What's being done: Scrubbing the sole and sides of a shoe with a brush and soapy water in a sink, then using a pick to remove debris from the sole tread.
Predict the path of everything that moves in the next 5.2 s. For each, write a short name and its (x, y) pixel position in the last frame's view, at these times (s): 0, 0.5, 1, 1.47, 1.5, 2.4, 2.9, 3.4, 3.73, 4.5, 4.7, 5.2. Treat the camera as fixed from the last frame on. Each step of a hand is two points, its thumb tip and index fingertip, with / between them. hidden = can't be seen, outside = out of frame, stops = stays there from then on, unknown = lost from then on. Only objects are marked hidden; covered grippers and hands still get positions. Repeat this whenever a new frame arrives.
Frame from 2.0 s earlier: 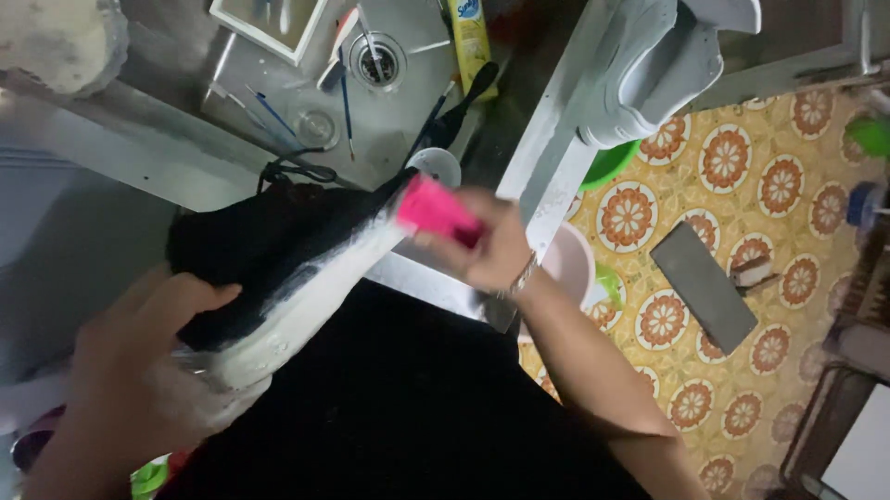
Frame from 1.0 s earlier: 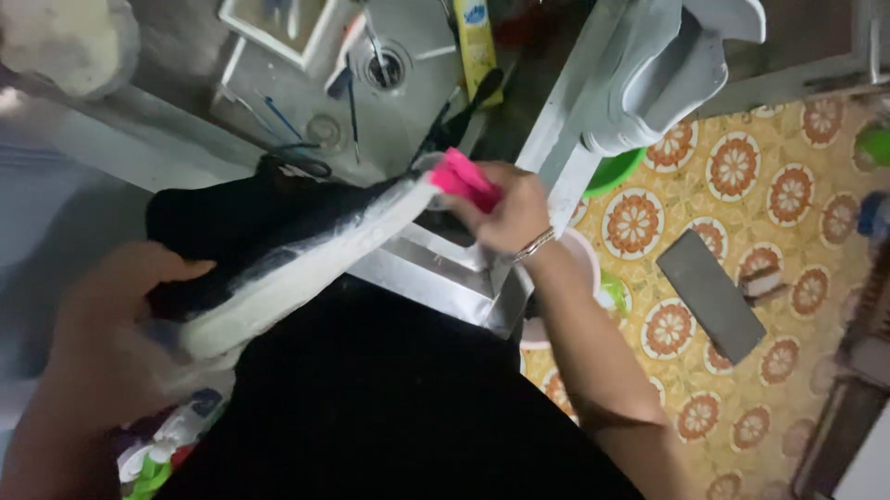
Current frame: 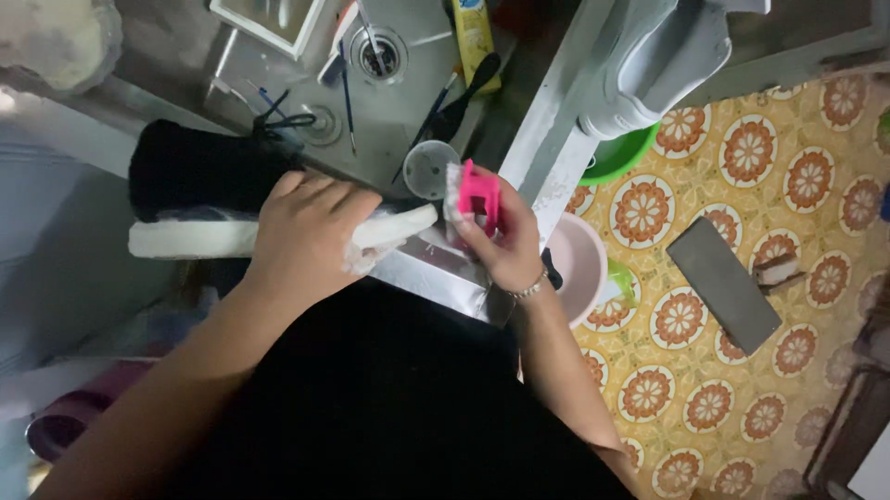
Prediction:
black sneaker with white and brown sole: (257, 201) (268, 226) (267, 229) (281, 226) (280, 225) (268, 223) (289, 204) (358, 193) (364, 182) (361, 173) (367, 181) (353, 166)
pink scrub brush: (473, 199) (450, 232) (437, 242) (481, 216) (474, 218) (438, 242) (484, 215) (524, 238) (529, 243) (468, 271) (531, 237) (476, 279)
left hand: (376, 241)/(370, 206) (402, 236)/(391, 221) (402, 238)/(395, 226) (405, 248)/(400, 228) (404, 252)/(398, 232) (400, 235)/(397, 224) (395, 239)/(389, 220) (428, 270)/(432, 216) (454, 266)/(478, 224) (474, 255)/(465, 234) (465, 256)/(465, 235) (467, 260)/(459, 235)
right hand: (459, 222)/(473, 170) (437, 243)/(460, 217) (424, 257)/(445, 224) (448, 242)/(460, 223) (442, 249)/(455, 228) (428, 260)/(449, 219) (465, 232)/(481, 208) (515, 245)/(541, 211) (535, 243)/(543, 222) (501, 245)/(512, 238) (534, 222)/(539, 215) (500, 252)/(504, 238)

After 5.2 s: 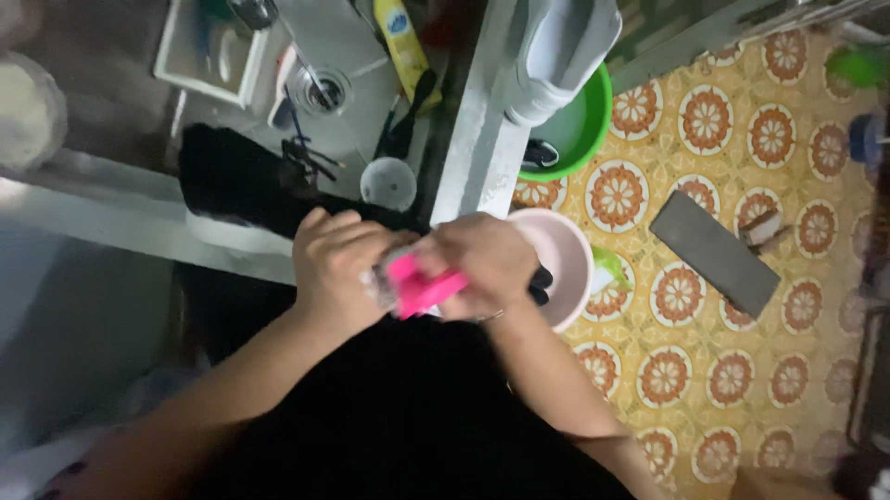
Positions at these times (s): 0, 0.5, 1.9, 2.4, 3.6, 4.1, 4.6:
black sneaker with white and brown sole: (285, 201) (289, 205) (352, 203) (260, 206) (58, 229) (113, 212) (378, 98)
pink scrub brush: (420, 283) (431, 278) (438, 230) (441, 138) (358, 218) (351, 205) (351, 205)
left hand: (413, 268)/(400, 246) (419, 269)/(408, 244) (384, 250)/(377, 230) (260, 227)/(222, 205) outside outside outside
right hand: (439, 254)/(438, 240) (437, 249)/(442, 246) (430, 218)/(431, 211) (442, 133)/(452, 133) (343, 191)/(340, 182) (255, 191)/(238, 136) (385, 61)/(399, 30)

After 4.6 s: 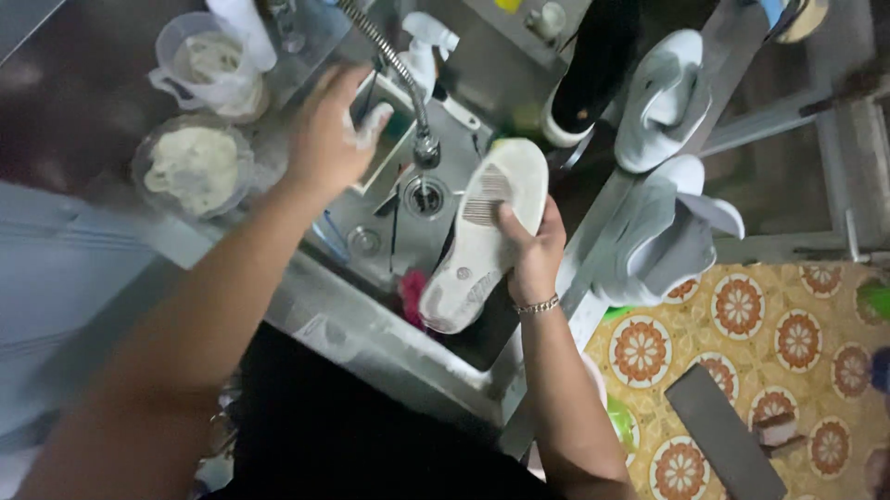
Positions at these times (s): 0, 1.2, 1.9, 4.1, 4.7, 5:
black sneaker with white and brown sole: (484, 233) (424, 213) (444, 189) (467, 235) (402, 253) (346, 237)
left hand: (387, 104)/(377, 81) (427, 122)/(441, 122) (400, 151)/(424, 150) (360, 111)/(349, 90) (384, 314)/(358, 268) (343, 292)/(290, 256)
right hand: (502, 210)/(517, 187) (448, 187)/(442, 176) (489, 169)/(478, 161) (527, 193)/(507, 176) (479, 222)/(440, 208) (475, 207)/(483, 195)

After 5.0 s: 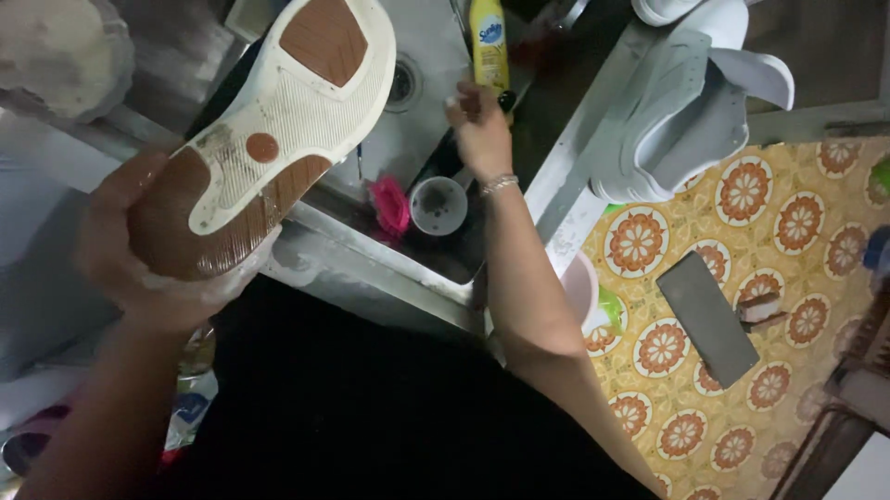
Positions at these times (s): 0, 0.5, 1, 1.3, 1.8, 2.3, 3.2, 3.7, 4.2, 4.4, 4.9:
black sneaker with white and brown sole: (267, 136) (269, 97) (295, 118) (298, 109) (316, 115) (463, 247) (474, 242) stops
thin black pen-like pick: (458, 19) (458, 19) (458, 19) (431, 47) (544, 97) (682, 238) (569, 302) (517, 329) (517, 340) (513, 348) (503, 354)
left hand: (276, 213)/(182, 165) (256, 194)/(158, 136) (264, 188)/(201, 141) (285, 180)/(222, 126) (311, 182)/(246, 120) (419, 304)/(404, 241) (430, 332)/(410, 239) (433, 315)/(399, 254) stops
right hand: (451, 103)/(461, 87) (385, 116)/(396, 110) (446, 62)/(451, 46) (437, 70)/(452, 51) (611, 76)/(568, 124) (731, 195)/(663, 224) (501, 270)/(527, 271) (467, 280)/(489, 292) (465, 285)/(484, 297) (454, 286)/(476, 300) (447, 287)/(468, 304)

